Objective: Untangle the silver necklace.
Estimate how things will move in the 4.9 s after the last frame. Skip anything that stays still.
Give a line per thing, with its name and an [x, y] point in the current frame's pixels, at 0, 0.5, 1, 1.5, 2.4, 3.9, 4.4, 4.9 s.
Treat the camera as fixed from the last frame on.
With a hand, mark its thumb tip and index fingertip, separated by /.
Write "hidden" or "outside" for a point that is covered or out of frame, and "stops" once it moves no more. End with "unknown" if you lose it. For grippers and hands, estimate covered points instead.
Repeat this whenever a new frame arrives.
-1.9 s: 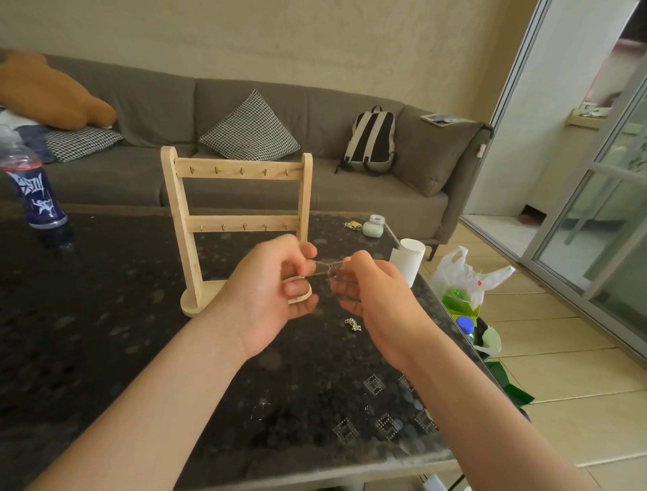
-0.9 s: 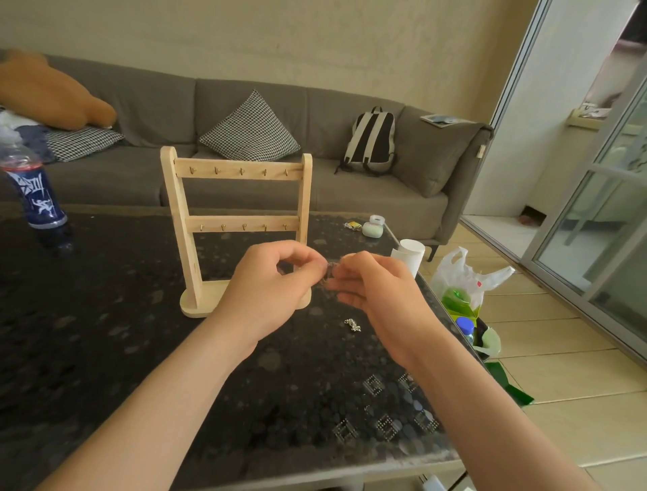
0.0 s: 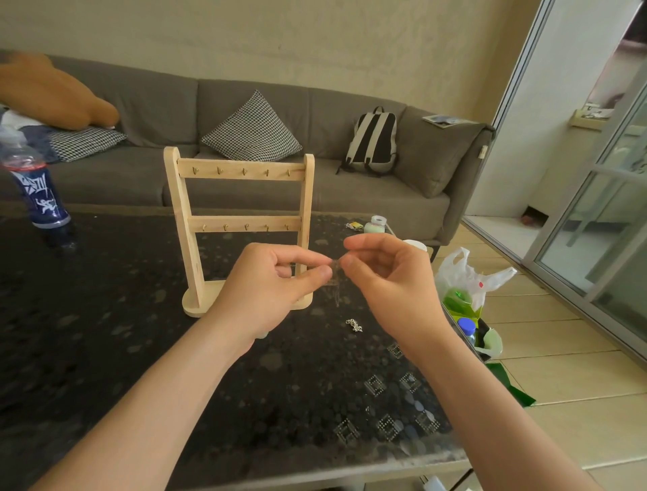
thin silver chain necklace: [335, 273] [335, 274] [335, 281] [329, 281] [329, 260] [334, 265] [341, 277] [340, 276]
left hand: [330, 265]/[334, 259] [335, 264]/[332, 262] [328, 264]/[339, 272] [321, 256]/[333, 267] [325, 254]/[330, 247] [323, 249]/[327, 248] [340, 268]/[346, 265] [329, 266]/[340, 265]
right hand: [346, 260]/[346, 246] [347, 260]/[350, 249] [352, 259]/[346, 260] [361, 267]/[338, 262] [337, 257]/[332, 252] [350, 251]/[343, 265] [350, 251]/[340, 265] [348, 252]/[335, 253]

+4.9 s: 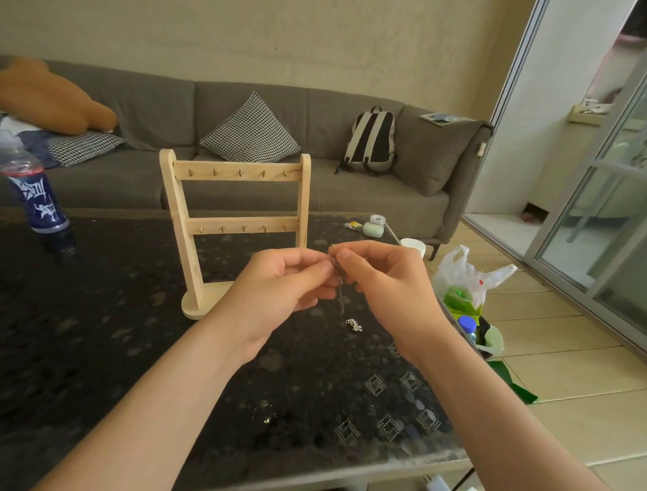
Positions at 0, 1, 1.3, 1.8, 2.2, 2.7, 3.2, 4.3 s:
thin silver chain necklace: [338, 275] [334, 286] [339, 290] [332, 293] [334, 294] [328, 282] [331, 287] [330, 278]
left hand: [327, 266]/[338, 264] [334, 269]/[339, 272] [332, 268]/[341, 274] [339, 274]/[341, 270] [334, 274]/[338, 282] [325, 261]/[331, 265] [331, 272]/[337, 271] [326, 270]/[336, 272]
right hand: [345, 252]/[333, 253] [346, 272]/[352, 255] [348, 270]/[360, 254] [341, 266]/[349, 259] [346, 268]/[343, 273] [343, 260]/[344, 251] [339, 275]/[341, 257] [343, 267]/[335, 265]

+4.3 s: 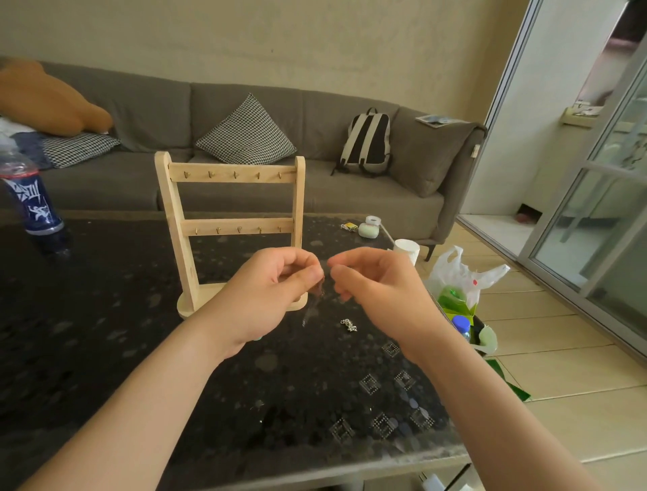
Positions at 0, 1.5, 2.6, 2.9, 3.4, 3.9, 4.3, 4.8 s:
thin silver chain necklace: [323, 278] [326, 288] [325, 278] [324, 277] [323, 280] [321, 290] [326, 293] [320, 293]
left hand: [319, 271]/[330, 273] [327, 260]/[325, 286] [317, 273]/[323, 260] [310, 262]/[327, 262] [315, 266]/[328, 269] [322, 274]/[323, 278] [320, 272]/[328, 281] [314, 264]/[328, 286]
right hand: [337, 268]/[328, 266] [339, 272]/[334, 285] [340, 264]/[334, 277] [341, 264]/[336, 279] [342, 257]/[333, 271] [331, 271]/[326, 285] [335, 270]/[332, 283] [326, 270]/[323, 287]

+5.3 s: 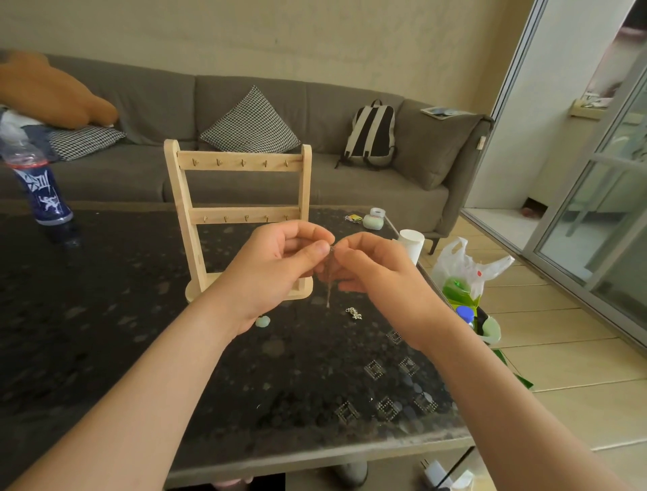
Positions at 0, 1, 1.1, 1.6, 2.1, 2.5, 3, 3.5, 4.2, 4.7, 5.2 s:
left hand: [322, 249]/[332, 241] [308, 248]/[327, 244] [311, 245]/[328, 243] [304, 250]/[318, 250] [299, 247]/[321, 256] [330, 247]/[334, 250] [327, 250]/[332, 254] [334, 267]/[340, 267] [325, 255]/[331, 269] [321, 256]/[324, 263] [316, 248]/[311, 264]
right hand: [340, 251]/[331, 259] [341, 259]/[333, 251] [336, 256]/[330, 249] [354, 258]/[331, 245] [347, 251]/[340, 248] [348, 248]/[340, 248] [340, 250]/[333, 256] [338, 265]/[344, 274] [352, 254]/[350, 279] [341, 247]/[340, 263] [352, 236]/[360, 246]

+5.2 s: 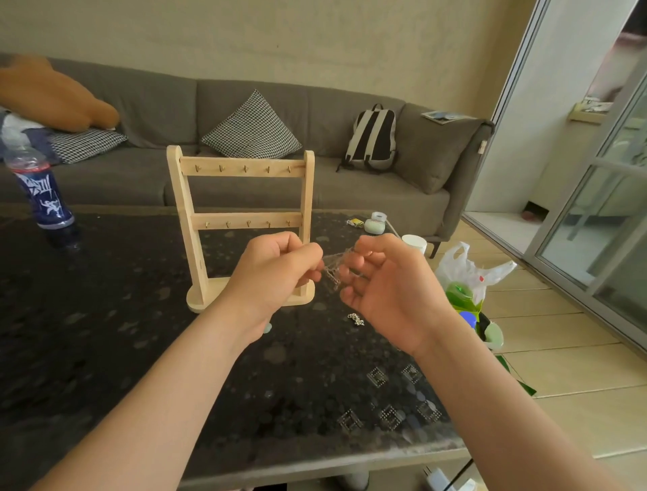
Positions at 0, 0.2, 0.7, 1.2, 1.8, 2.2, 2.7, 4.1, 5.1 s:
thin silver chain necklace: [332, 266] [327, 255] [326, 275] [324, 269] [325, 270] [326, 272] [326, 282] [322, 276] [323, 278]
left hand: [319, 256]/[314, 271] [304, 248]/[307, 254] [324, 260]/[338, 257] [318, 254]/[328, 255] [316, 258]/[312, 285] [317, 254]/[327, 260] [324, 257]/[326, 260] [320, 253]/[329, 260] [318, 274]/[322, 272]
right hand: [355, 244]/[363, 254] [347, 234]/[349, 245] [333, 241]/[342, 258] [349, 244]/[344, 247] [347, 270]/[331, 271] [331, 266]/[323, 262] [334, 262]/[325, 273] [351, 258]/[352, 281] [330, 274]/[323, 280]

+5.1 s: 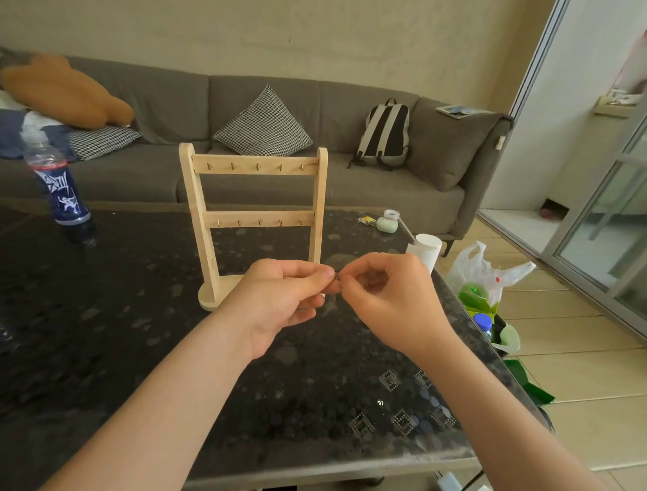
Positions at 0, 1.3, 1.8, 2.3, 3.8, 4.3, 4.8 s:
thin silver chain necklace: [337, 279] [336, 279] [340, 279] [339, 280] [340, 276] [331, 264] [347, 280]
left hand: [332, 276]/[336, 273] [331, 260]/[336, 270] [336, 263]/[342, 269] [337, 261]/[339, 269] [336, 265]/[340, 270] [325, 254]/[329, 254] [341, 271]/[351, 275]
right hand: [343, 276]/[337, 282] [357, 267]/[357, 291] [345, 285]/[346, 304] [354, 269]/[354, 279] [365, 252]/[359, 249] [364, 253]/[363, 247] [365, 244]/[353, 233]

